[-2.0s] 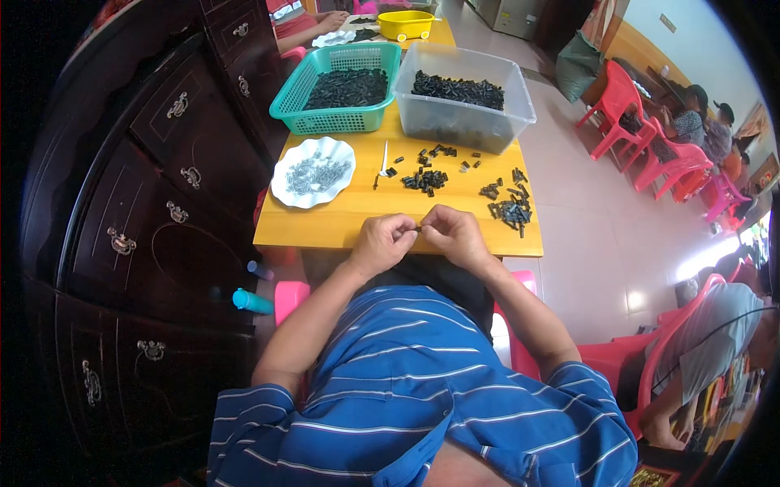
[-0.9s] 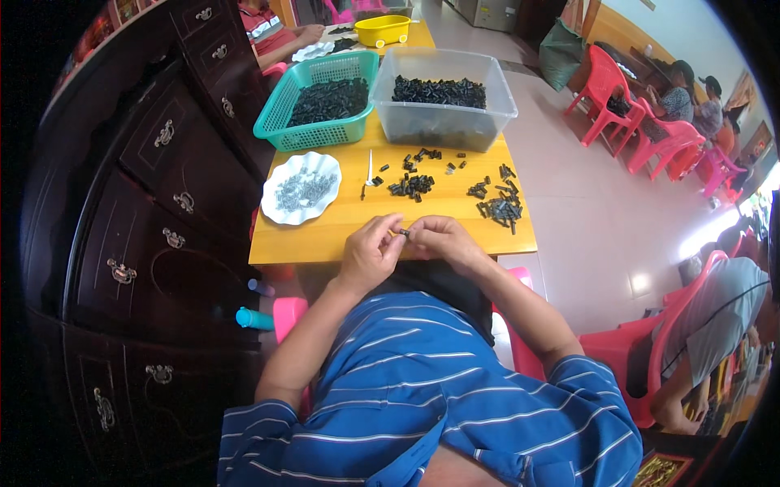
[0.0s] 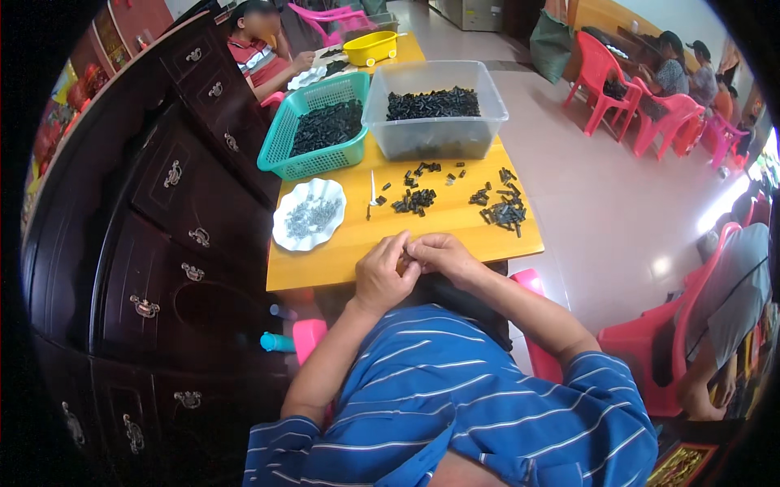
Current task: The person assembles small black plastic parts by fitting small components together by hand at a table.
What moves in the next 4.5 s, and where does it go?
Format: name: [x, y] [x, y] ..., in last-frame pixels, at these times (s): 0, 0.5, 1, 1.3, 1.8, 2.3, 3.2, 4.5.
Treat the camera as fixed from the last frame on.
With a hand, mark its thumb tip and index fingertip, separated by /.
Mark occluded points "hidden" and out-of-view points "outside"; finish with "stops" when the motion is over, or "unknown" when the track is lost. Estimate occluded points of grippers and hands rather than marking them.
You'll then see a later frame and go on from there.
left hand: [414, 259]/[410, 238] [411, 257]/[408, 246] [412, 255]/[409, 247] [410, 262]/[408, 247] [328, 160]/[329, 147] [414, 219]/[418, 207] [418, 213]/[415, 210] [398, 239]/[398, 234]
right hand: [412, 246]/[406, 257] [415, 240]/[405, 253] [413, 243]/[409, 257] [407, 247]/[408, 263] [402, 258]/[403, 266] [406, 261]/[407, 268] [428, 236]/[430, 245] [451, 179]/[454, 180]

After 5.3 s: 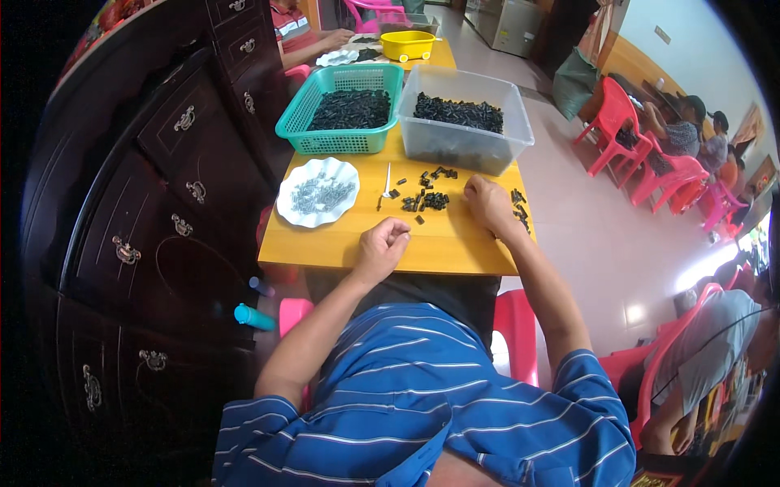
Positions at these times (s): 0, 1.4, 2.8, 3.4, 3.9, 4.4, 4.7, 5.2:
small black plastic part: [408, 233] hidden hidden hidden hidden [419, 245] stops
left hand: [407, 235]/[406, 231] [422, 255]/[422, 248] [417, 246]/[417, 249] stops
right hand: [468, 190]/[472, 190] [428, 248]/[426, 255] [458, 228]/[460, 227] [453, 230]/[455, 223] [427, 246]/[426, 256] [428, 245]/[428, 250] stops

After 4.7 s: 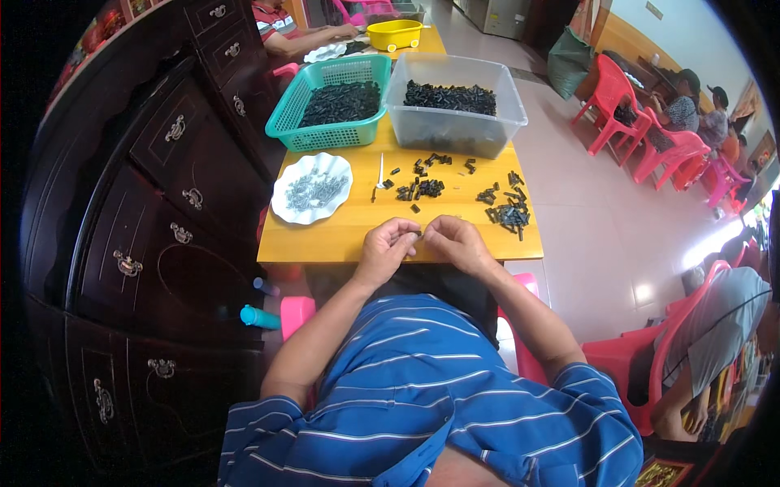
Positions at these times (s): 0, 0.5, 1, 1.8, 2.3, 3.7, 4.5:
right hand: [427, 234]/[427, 238] [428, 237]/[430, 239] [434, 204]/[437, 203] [427, 173]/[429, 169] [446, 187]/[451, 187] [430, 237]/[430, 237] [429, 244]/[427, 247]

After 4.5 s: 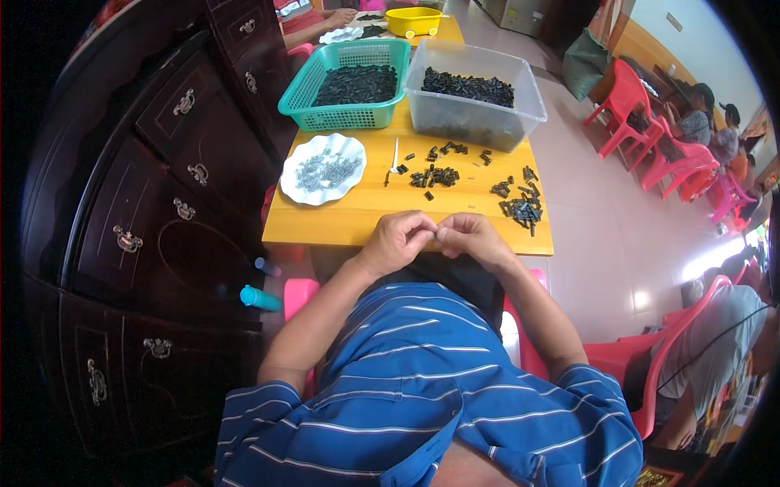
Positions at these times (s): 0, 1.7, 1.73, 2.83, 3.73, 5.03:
left hand: [429, 233]/[430, 231] [431, 235]/[429, 224] [431, 235]/[429, 224] [433, 237]/[425, 236] [432, 239]/[429, 228] [402, 247]/[403, 242]
right hand: [441, 233]/[439, 235] [438, 224]/[431, 235] [438, 225]/[431, 235] [439, 223]/[423, 233] [436, 226]/[425, 241] outside

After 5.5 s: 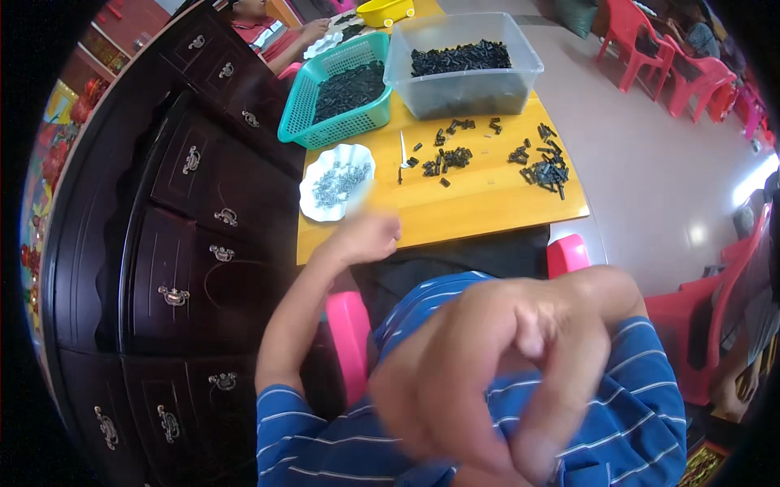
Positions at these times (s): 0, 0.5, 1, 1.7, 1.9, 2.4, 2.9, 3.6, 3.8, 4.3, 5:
small black plastic part: [445, 183] [445, 183] [445, 183] [443, 191] [442, 193] [441, 200] [450, 205] [427, 191] [417, 186] [418, 187] [453, 207]
left hand: [389, 240]/[394, 237] [331, 110]/[331, 96] [443, 189]/[447, 171] [436, 192]/[436, 193] [433, 195]/[438, 195] [434, 200]/[438, 194] [446, 208]/[448, 202] [428, 197]/[429, 192] [416, 192]/[417, 187] [418, 192]/[416, 186] [449, 210]/[453, 203]
right hand: [520, 460]/[492, 447] [443, 290]/[443, 287] [486, 215]/[489, 212] [493, 177]/[499, 172] [490, 178]/[496, 177] [459, 196]/[462, 195] [458, 204]/[460, 203] [439, 178]/[441, 171] [436, 174]/[437, 166] [438, 167]/[440, 162] [466, 207]/[464, 202]

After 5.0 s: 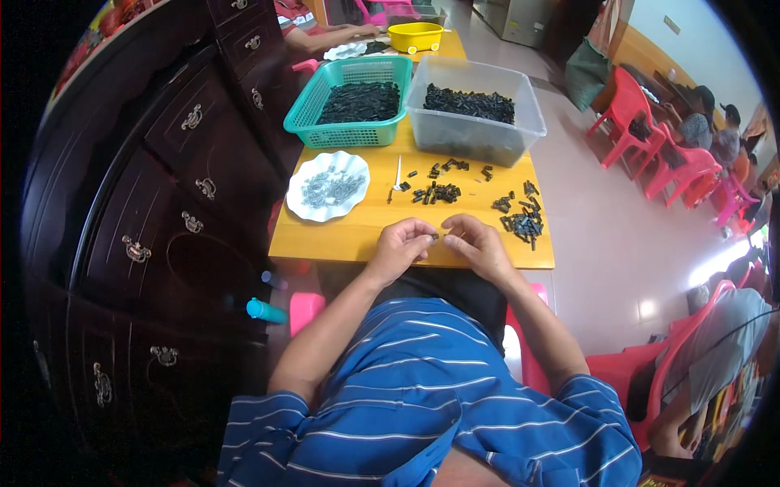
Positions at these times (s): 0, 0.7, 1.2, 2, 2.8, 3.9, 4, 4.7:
left hand: [430, 238]/[434, 233] [431, 243]/[435, 238] [430, 243]/[435, 239] [433, 243]/[437, 239] [435, 248]/[436, 235] [441, 247]/[439, 229] [442, 246]/[438, 228] [420, 237]/[419, 237]
right hand: [446, 239]/[445, 234] [446, 244]/[446, 243] [446, 245]/[446, 243] [441, 247]/[440, 248] [443, 238]/[436, 242] [449, 234]/[444, 241] [452, 232]/[447, 239] [422, 143]/[420, 137]

